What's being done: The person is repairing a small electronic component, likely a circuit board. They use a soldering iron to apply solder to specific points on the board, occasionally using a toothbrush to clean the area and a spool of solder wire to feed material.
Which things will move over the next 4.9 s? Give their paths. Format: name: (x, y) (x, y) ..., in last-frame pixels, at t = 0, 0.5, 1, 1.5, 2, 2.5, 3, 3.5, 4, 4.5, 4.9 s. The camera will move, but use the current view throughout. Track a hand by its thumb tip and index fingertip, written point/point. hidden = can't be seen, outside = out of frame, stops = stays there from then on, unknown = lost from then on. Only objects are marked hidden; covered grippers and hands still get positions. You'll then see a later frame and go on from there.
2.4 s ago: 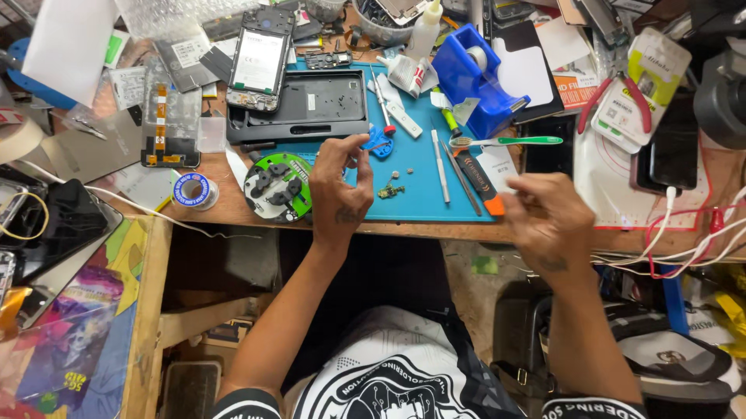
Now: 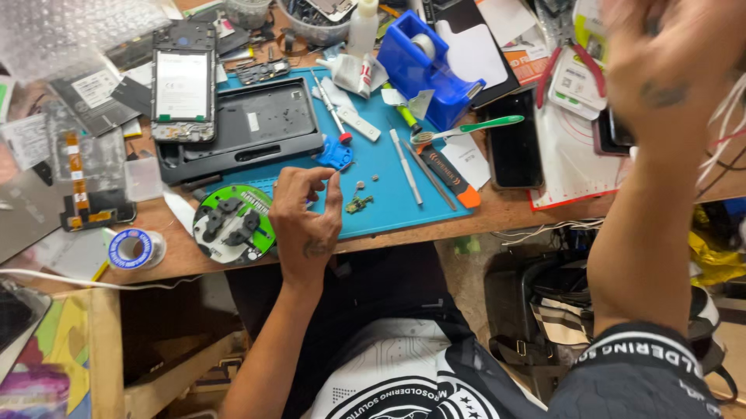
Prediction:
red-handled cutting pliers: (570, 61) (563, 59) (554, 63) (579, 93) (395, 215) (356, 224) (336, 227) (327, 222) (320, 221) (451, 168) (483, 168)
desoldering wick spool with copper braid: (312, 200) (313, 198) hidden hidden hidden (323, 201) (301, 208) (297, 206) (291, 214) (291, 195) (266, 237)
left hand: (337, 178)/(331, 177) (336, 173)/(331, 171) (337, 173)/(333, 173) (336, 168)/(330, 168) (325, 178)/(316, 192) (318, 200)/(313, 215) (304, 206)/(298, 220) (296, 205)/(291, 216) (288, 205)/(286, 219) (289, 202)/(292, 206) (337, 175)/(333, 178)
right hand: (596, 24)/outside (532, 90)/(584, 37) (534, 83)/(581, 41) (573, 144)/(568, 75) (402, 233)/(382, 205) (362, 240)/(349, 217) (344, 241)/(328, 216) (337, 236)/(322, 214) (331, 231)/(314, 213) (452, 184)/(448, 154) (484, 184)/(497, 157)

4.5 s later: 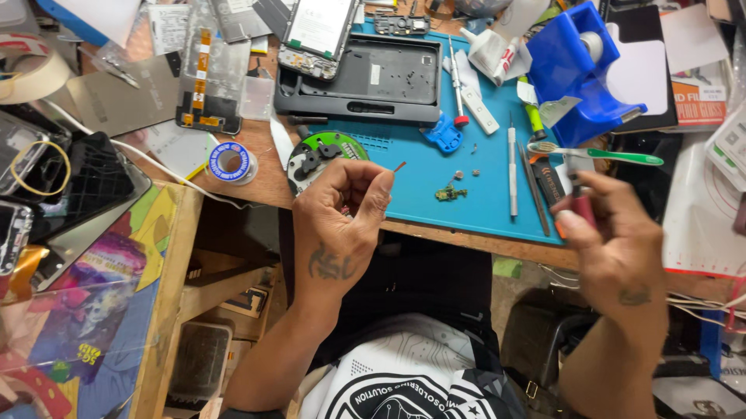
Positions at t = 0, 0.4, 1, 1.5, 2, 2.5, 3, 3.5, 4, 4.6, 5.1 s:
red-handled cutting pliers: (579, 200) (602, 210) (591, 190) (605, 203) stops
desoldering wick spool with copper braid: (394, 171) (349, 204) (393, 177) (427, 156) (418, 122) (379, 193) stops
green and white toothbrush: (594, 152) (594, 152) (594, 152) (594, 152) (594, 152) (577, 151) (566, 153) (580, 181) stops
plastic squeeze bottle with needle tip: (521, 16) (521, 16) (521, 16) (521, 16) (521, 16) (521, 16) (521, 16) (521, 16) (580, 32) (527, 256) (524, 256)
left hand: (392, 178)/(390, 182) (443, 165)/(435, 167) (443, 183)/(436, 183) (428, 156)/(428, 149) (408, 154)/(418, 142) (454, 208)/(459, 193) (447, 205)/(451, 196) (451, 206)/(446, 187) (451, 204)/(444, 191) (449, 208)/(440, 201) (449, 206)/(438, 201)
right hand: (561, 216)/(567, 182) (586, 225)/(613, 202) (573, 206)/(595, 185) (487, 218)/(493, 202) (536, 199)/(543, 183) (599, 167)/(598, 155) (570, 183)/(584, 167) unknown

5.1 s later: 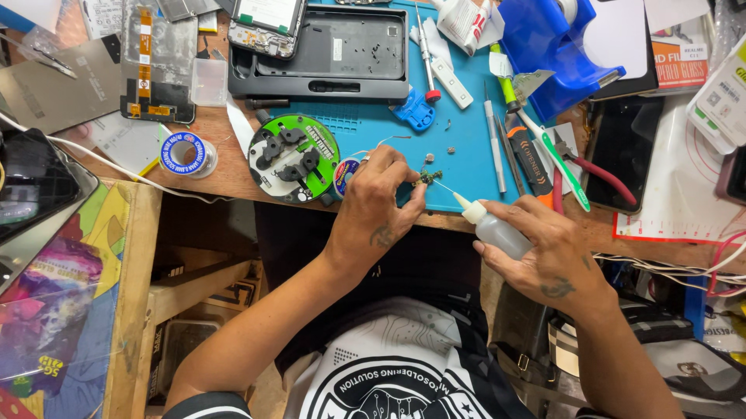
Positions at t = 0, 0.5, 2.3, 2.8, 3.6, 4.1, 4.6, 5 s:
green and white toothbrush: (554, 155) (554, 155) (554, 155) (554, 155) (554, 155) (555, 142) (474, 208) (472, 208)
plastic squeeze bottle with needle tip: (499, 233) (503, 227) outside outside stops
right hand: (479, 248)/(485, 203) (484, 243)/(490, 199) outside (578, 151)/(581, 140) (571, 202)/(585, 173) (582, 170)/(581, 156) (491, 248)/(478, 210) (487, 248)/(472, 210)

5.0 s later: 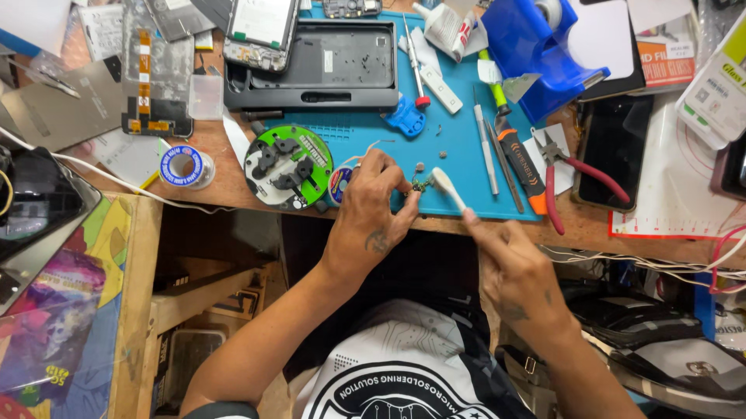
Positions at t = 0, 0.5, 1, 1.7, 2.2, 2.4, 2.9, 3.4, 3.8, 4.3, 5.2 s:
green and white toothbrush: (465, 211) (462, 211) (458, 213) (469, 207) (464, 212) (467, 206) (463, 212) (501, 175) (478, 168) (475, 169) (453, 158)
left hand: (416, 195)/(403, 190) (417, 197)/(402, 190) (416, 197)/(402, 190) (417, 197)/(401, 191) (416, 195)/(402, 189) (416, 196)/(400, 191) (417, 196)/(402, 189) (416, 193)/(402, 186) (415, 192)/(409, 172) (415, 194)/(413, 180) (326, 154)/(327, 144)
right hand: (482, 250)/(464, 212) (478, 251)/(462, 213) (478, 250)/(463, 214) (481, 245)/(468, 209) (482, 247)/(464, 211) (480, 247)/(463, 211) (480, 247)/(465, 211) (507, 220)/(495, 183) (495, 207)/(488, 177) (482, 201)/(479, 172) (451, 191)/(457, 160)

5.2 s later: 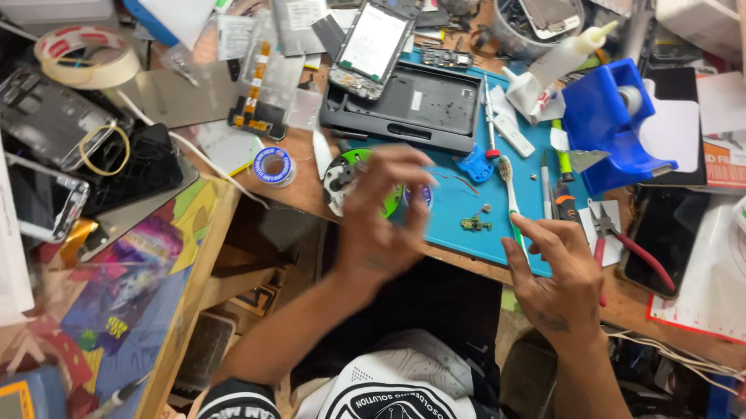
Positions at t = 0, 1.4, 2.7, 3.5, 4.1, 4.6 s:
blue-labelled solder wire spool: (274, 165) (447, 285) (466, 315) (393, 224) (355, 226) (394, 232)
left hand: (408, 186)/(414, 179) (472, 287)/(466, 271) (494, 314)/(499, 303) (415, 200)/(408, 199) (371, 199)/(360, 197) (413, 209)/(406, 206)
right hand: (505, 241)/(518, 215) (476, 284)/(481, 272) (500, 309)/(517, 308) outside outside unknown

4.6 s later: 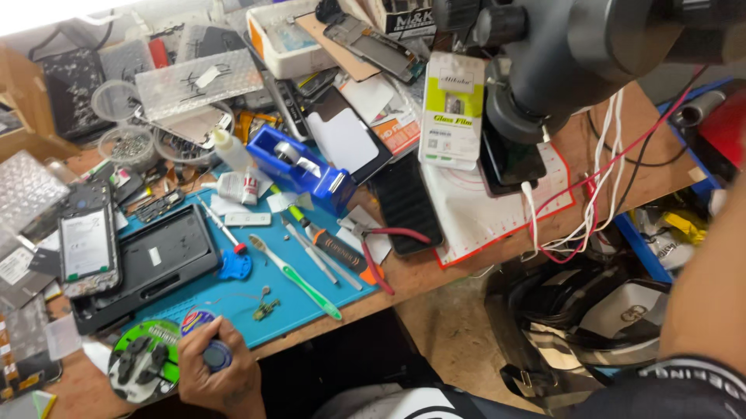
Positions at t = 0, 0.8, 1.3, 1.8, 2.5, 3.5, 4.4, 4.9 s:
blue-labelled solder wire spool: (216, 355) (261, 337) (264, 328) (269, 322) (267, 324) (271, 319) stops
grey soldering iron: hidden (368, 286) (381, 283) (389, 297) (392, 300) (392, 288) stops
left hand: (224, 322)/(217, 324) (272, 322)/(263, 319) (273, 317)/(263, 317) (275, 313)/(266, 313) stops

